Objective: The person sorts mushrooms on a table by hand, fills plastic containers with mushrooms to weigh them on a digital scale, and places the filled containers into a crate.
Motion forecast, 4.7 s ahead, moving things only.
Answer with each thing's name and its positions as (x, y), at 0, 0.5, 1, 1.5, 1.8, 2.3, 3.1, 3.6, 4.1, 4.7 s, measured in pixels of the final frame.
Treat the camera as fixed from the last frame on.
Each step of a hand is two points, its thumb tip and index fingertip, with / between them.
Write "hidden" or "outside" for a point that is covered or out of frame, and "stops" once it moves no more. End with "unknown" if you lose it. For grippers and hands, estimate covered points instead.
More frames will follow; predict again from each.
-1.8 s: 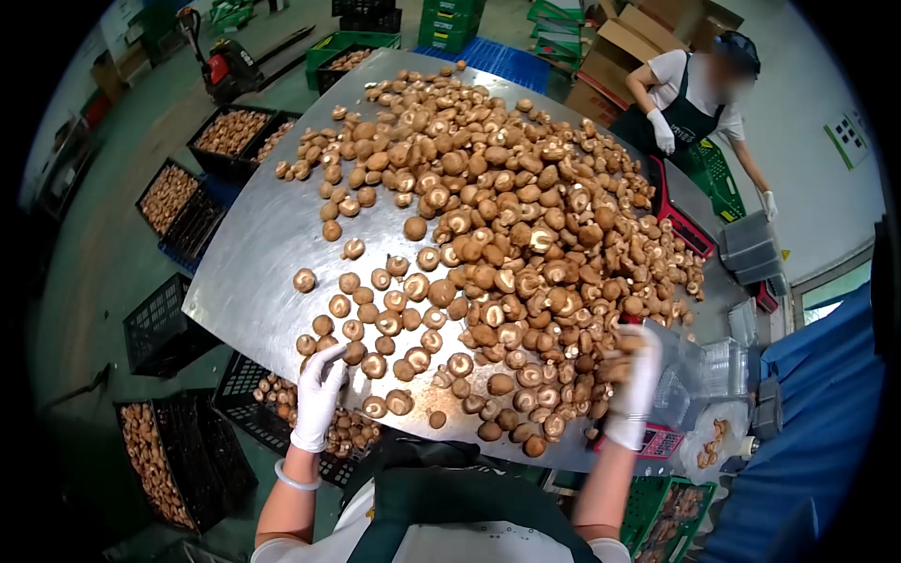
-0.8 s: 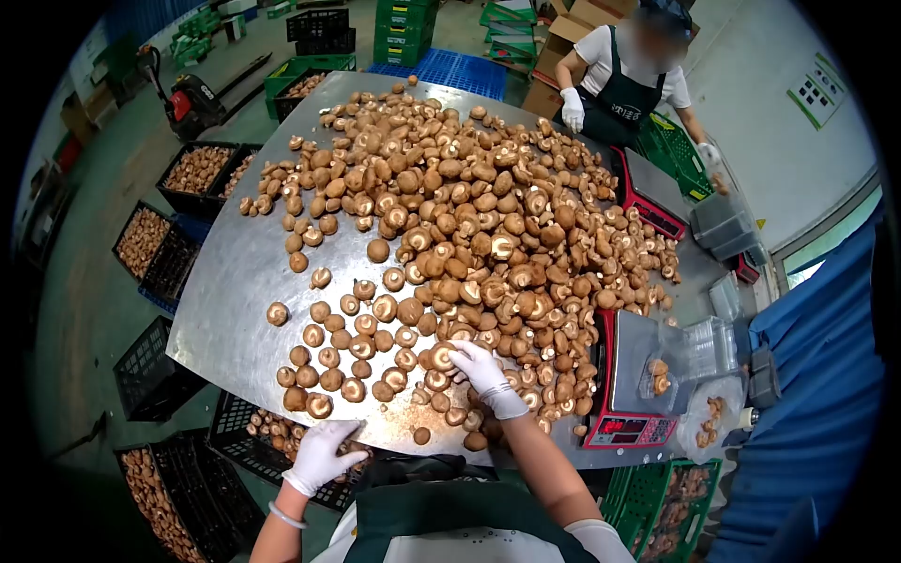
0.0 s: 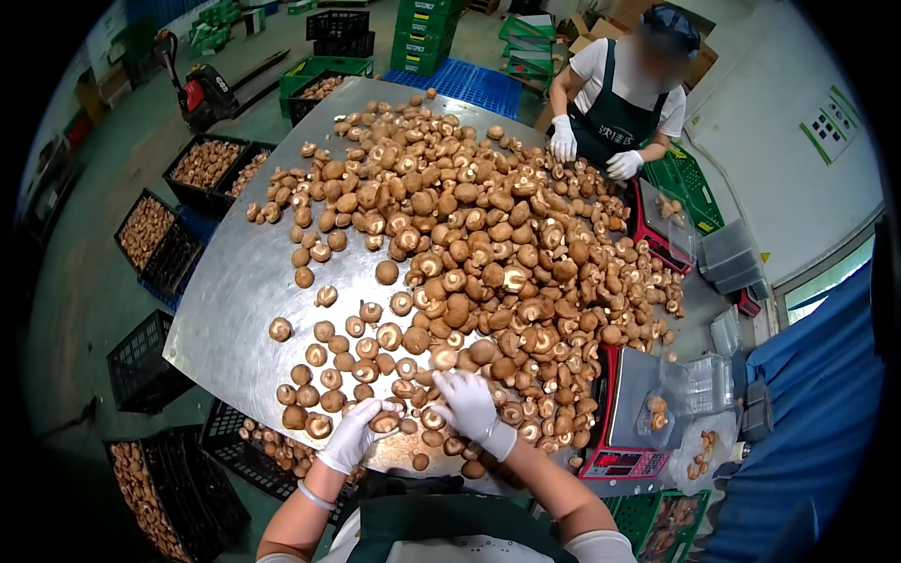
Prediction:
handful of brown mushrooms: (384, 421) (390, 422) (399, 387) (352, 405) (343, 415) (386, 450) (406, 421) (376, 433) (385, 424) (395, 431)
brown mushroom: hidden hidden hidden (399, 434) (402, 439) (403, 449) (424, 419) (412, 423) (400, 427) (408, 435)
brown mushroom: hidden hidden hidden hidden hidden hidden (449, 370) (376, 417) (382, 409) (399, 415)
brown mushroom: hidden hidden hidden hidden hidden hidden hidden hidden (412, 339) (386, 363)
left hand: (377, 403)/(392, 404) (381, 398)/(394, 385) (376, 388)/(388, 378) (340, 409)/(341, 392) (322, 414)/(333, 403) (364, 409)/(405, 416) (371, 398)/(419, 388) (352, 405)/(386, 404) (361, 407)/(391, 401) (384, 403)/(411, 408)
right hand: (431, 408)/(435, 373) (430, 347)/(435, 340) (464, 352)/(471, 330) (395, 463)/(391, 446) (408, 445)/(394, 424) (381, 469)/(368, 425) (462, 367)/(445, 348) (383, 424)/(368, 399) (411, 353)/(415, 324) (390, 361)/(386, 351)

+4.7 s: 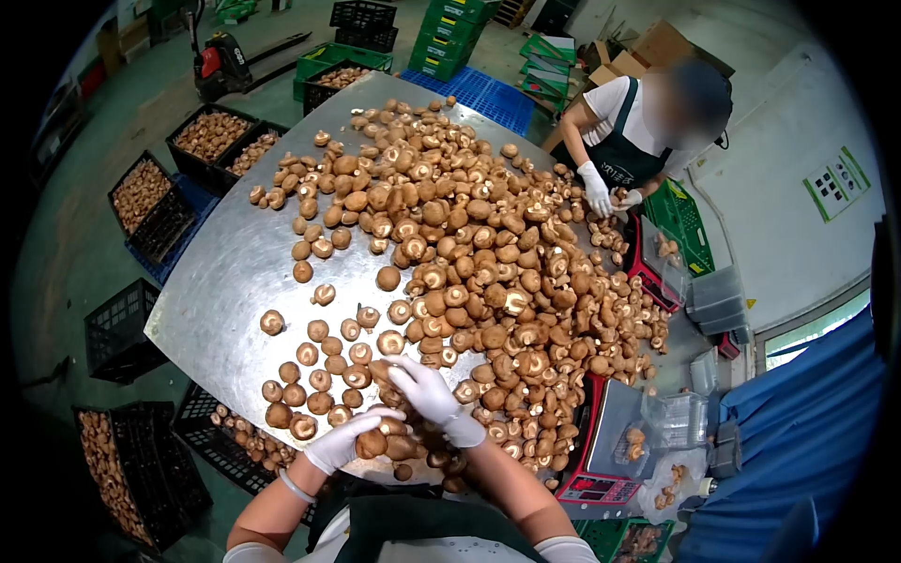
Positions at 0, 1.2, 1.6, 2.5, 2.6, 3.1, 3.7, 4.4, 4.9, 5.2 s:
handful of brown mushrooms: (387, 442) (386, 430) (391, 466) (384, 424) (381, 422) (382, 412) (373, 406) (402, 396) (560, 429) (656, 446)
brown mushroom: (383, 373) (392, 389) (293, 450) hidden hidden hidden hidden hidden hidden hidden
brown mushroom: hidden hidden hidden (417, 287) (415, 294) (376, 331) hidden hidden hidden hidden
left hand: (380, 414)/(404, 421) (368, 397)/(400, 408) (391, 445)/(411, 442) (367, 393)/(394, 398) (360, 391)/(390, 398) (363, 385)/(386, 381) (354, 375)/(373, 370) (368, 369)/(395, 365) (578, 405)/(590, 410) (671, 430)/(671, 419)
right hand: (388, 372)/(383, 360) (401, 381)/(386, 371) (346, 402)/(340, 380) (416, 289)/(421, 275) (422, 291)/(420, 282) (388, 347)/(382, 337) (381, 326)/(386, 301) (433, 388)/(412, 376) (608, 442)/(592, 423) (676, 457)/(682, 446)

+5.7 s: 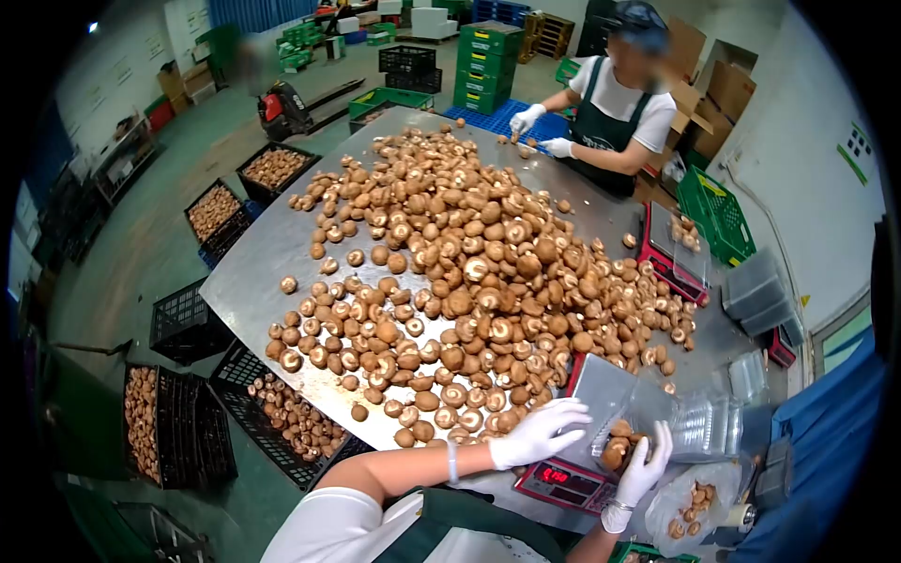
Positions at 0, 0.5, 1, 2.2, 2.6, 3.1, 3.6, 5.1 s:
few brown mushrooms: hidden (401, 348) (408, 329) (396, 288) (395, 313) (422, 291) (421, 293) (643, 459)
large brown mushrooms: hidden (332, 353) (316, 331) (330, 293) (340, 283) (353, 270) (369, 255) (551, 407)
left hand: (579, 435)/(586, 420) (334, 359)/(332, 330) (317, 341)/(316, 315) (311, 280)/(336, 278) (368, 275)/(376, 262) (398, 275)/(396, 254) (343, 240)/(383, 244) (538, 381)/(562, 394)
right hand: (643, 440)/(656, 425) (402, 353)/(409, 337) (407, 318)/(402, 313) (392, 277)/(392, 271) (391, 280)/(387, 280) (434, 271)/(426, 263) (418, 285)/(428, 271) (652, 455)/(664, 442)

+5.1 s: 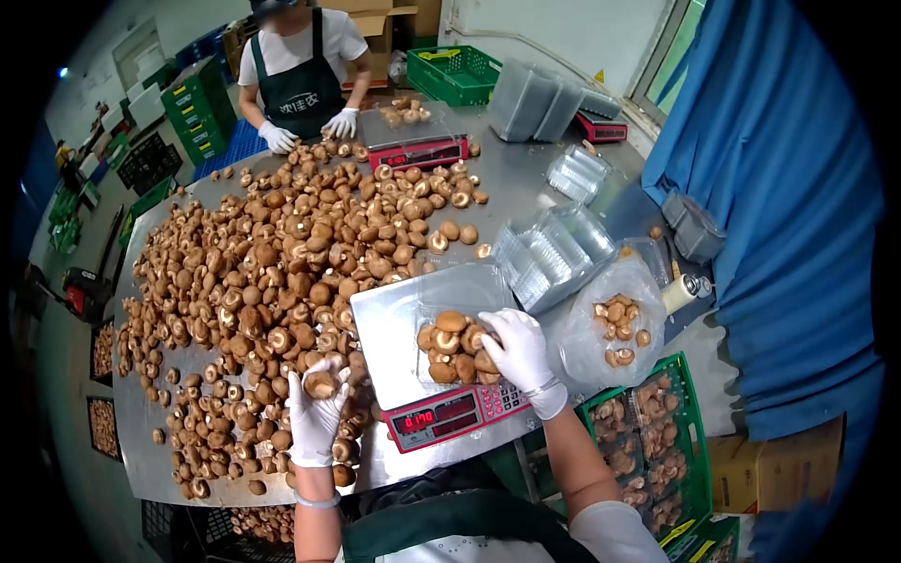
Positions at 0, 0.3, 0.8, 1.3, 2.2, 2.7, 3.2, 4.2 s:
clear plastic clamshell container: (459, 342) (459, 342) (459, 345) (464, 341) (471, 336) (464, 335) (666, 420) hidden
handful of brown mushrooms: (459, 352) (459, 352) (459, 351) (464, 352) (471, 345) (465, 335) (664, 421) hidden
few brown mushrooms: (483, 345) (483, 346) (489, 353) (493, 356) (507, 343) hidden hidden hidden
large brown mushrooms: (321, 383) (355, 411) (400, 411) hidden hidden (411, 407) (485, 424) (397, 433)
left hand: (287, 373)/(324, 364) (342, 390)/(359, 382) (386, 375)/(407, 387) (412, 363)/(407, 342) (429, 376)/(426, 340) (422, 380)/(419, 379) (514, 394)/(516, 398) (383, 425)/(399, 406)
right hand: (480, 339)/(483, 316) (525, 312)/(529, 292) (509, 358)/(522, 345) (518, 349)/(517, 340) (540, 280)/(532, 263) (513, 350)/(504, 360) (704, 423)/(699, 425) (543, 285)/(552, 290)

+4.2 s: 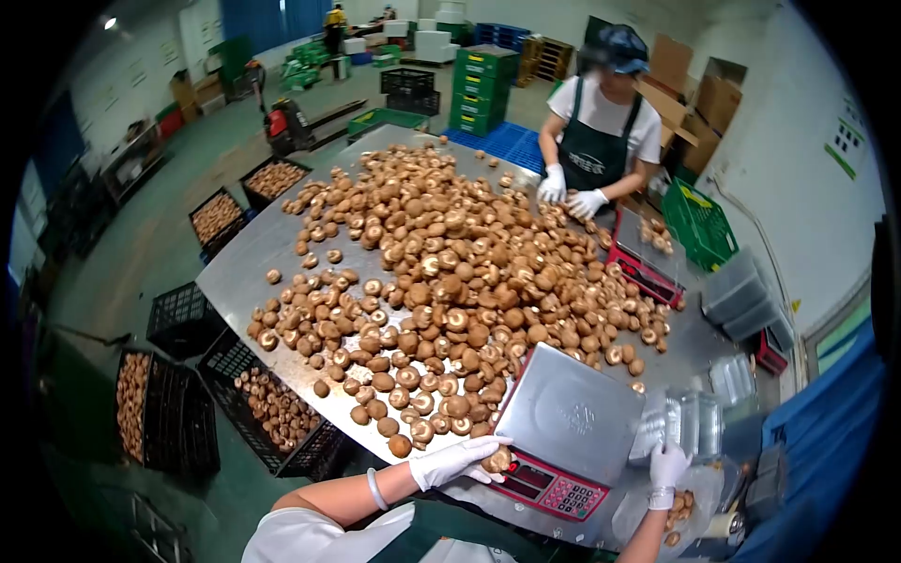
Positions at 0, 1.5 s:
clear plastic clamshell container: (662, 426) (486, 381)
large brown mushrooms: (496, 459) (497, 394)
left hand: (496, 445)/(512, 442) (286, 324)/(294, 309)
right hand: (659, 443)/(661, 452) (338, 328)/(336, 309)

